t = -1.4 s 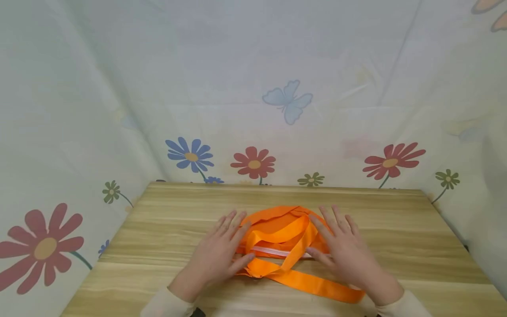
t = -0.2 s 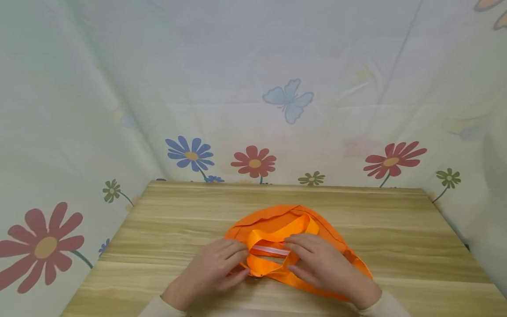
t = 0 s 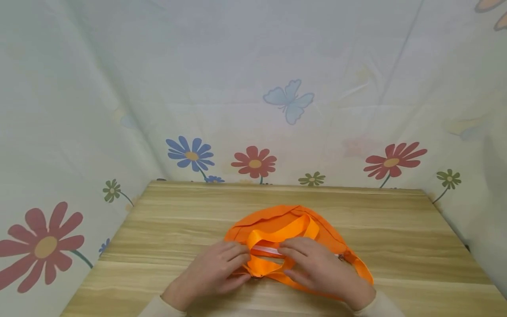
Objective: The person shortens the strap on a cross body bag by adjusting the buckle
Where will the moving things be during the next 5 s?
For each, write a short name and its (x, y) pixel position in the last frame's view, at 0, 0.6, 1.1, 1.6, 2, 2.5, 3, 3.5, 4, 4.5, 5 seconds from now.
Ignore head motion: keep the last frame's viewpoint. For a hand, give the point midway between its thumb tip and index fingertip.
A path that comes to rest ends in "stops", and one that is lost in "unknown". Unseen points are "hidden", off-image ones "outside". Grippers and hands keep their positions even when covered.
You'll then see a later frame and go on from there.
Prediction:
left hand: (246, 267) (246, 272) (247, 267) (255, 251) (262, 253) (261, 249) (260, 241) (263, 240) (251, 233) (251, 232) (262, 239)
right hand: (275, 261) (270, 272) (274, 264) (277, 249) (276, 246) (276, 249) (276, 246) (270, 246) (279, 241) (279, 242) (267, 244)

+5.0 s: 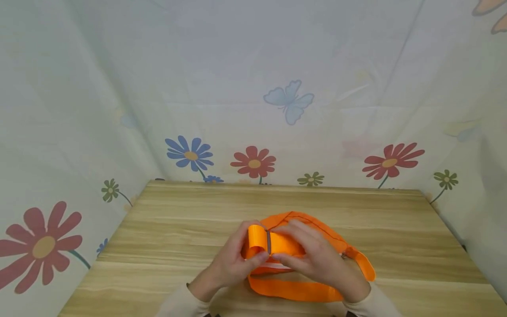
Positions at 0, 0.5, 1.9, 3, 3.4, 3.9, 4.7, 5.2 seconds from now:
left hand: (261, 239) (250, 234) (265, 249) (249, 246) (240, 244) (220, 245) (245, 242) (264, 239)
right hand: (267, 244) (278, 240) (266, 247) (274, 246) (277, 245) (281, 245) (276, 242) (278, 240)

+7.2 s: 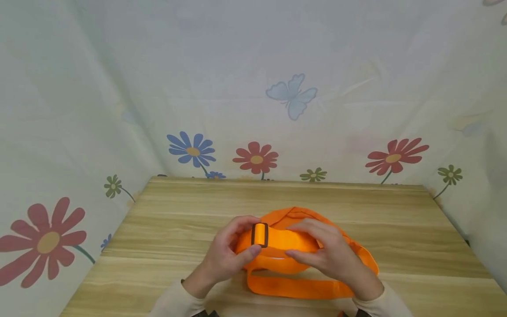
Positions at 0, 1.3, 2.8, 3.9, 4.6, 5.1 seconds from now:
left hand: (257, 231) (250, 229) (253, 230) (265, 243) stops
right hand: (279, 241) (280, 238) (281, 240) (269, 243) stops

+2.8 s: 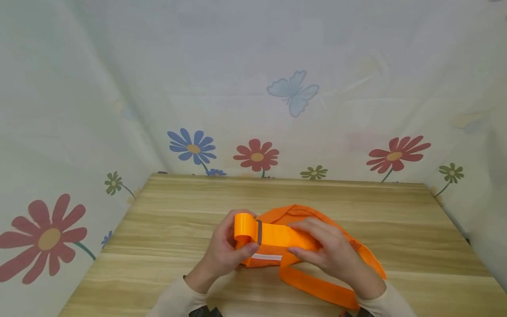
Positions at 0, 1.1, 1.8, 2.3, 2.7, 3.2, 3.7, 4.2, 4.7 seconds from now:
left hand: (254, 227) (266, 241) (268, 242) (265, 243) (255, 240) (230, 240) (214, 243) (211, 240) (263, 241)
right hand: (282, 238) (270, 241) (270, 243) (270, 241) (274, 240) (280, 236) (280, 236) (276, 237) (268, 238)

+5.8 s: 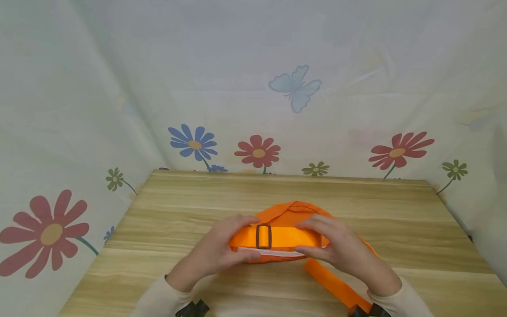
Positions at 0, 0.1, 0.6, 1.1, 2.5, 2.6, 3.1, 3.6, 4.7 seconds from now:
right hand: (289, 237) (290, 237) (287, 240) (286, 239) (285, 235) (288, 234) (285, 236) (279, 239) (272, 242)

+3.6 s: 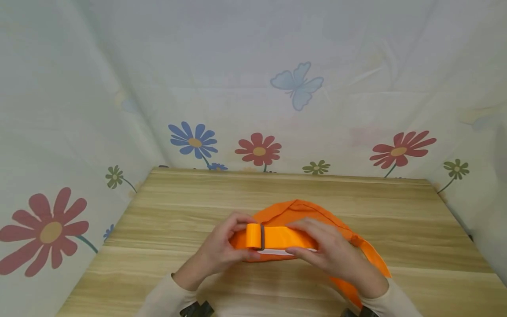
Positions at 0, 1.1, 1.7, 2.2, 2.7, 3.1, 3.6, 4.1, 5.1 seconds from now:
left hand: (254, 235) (258, 237) (266, 245) (267, 245) (266, 238) (259, 238) (239, 241) (220, 243) (276, 244)
right hand: (280, 238) (273, 241) (271, 244) (271, 244) (273, 240) (277, 238) (281, 238) (282, 238) (275, 243)

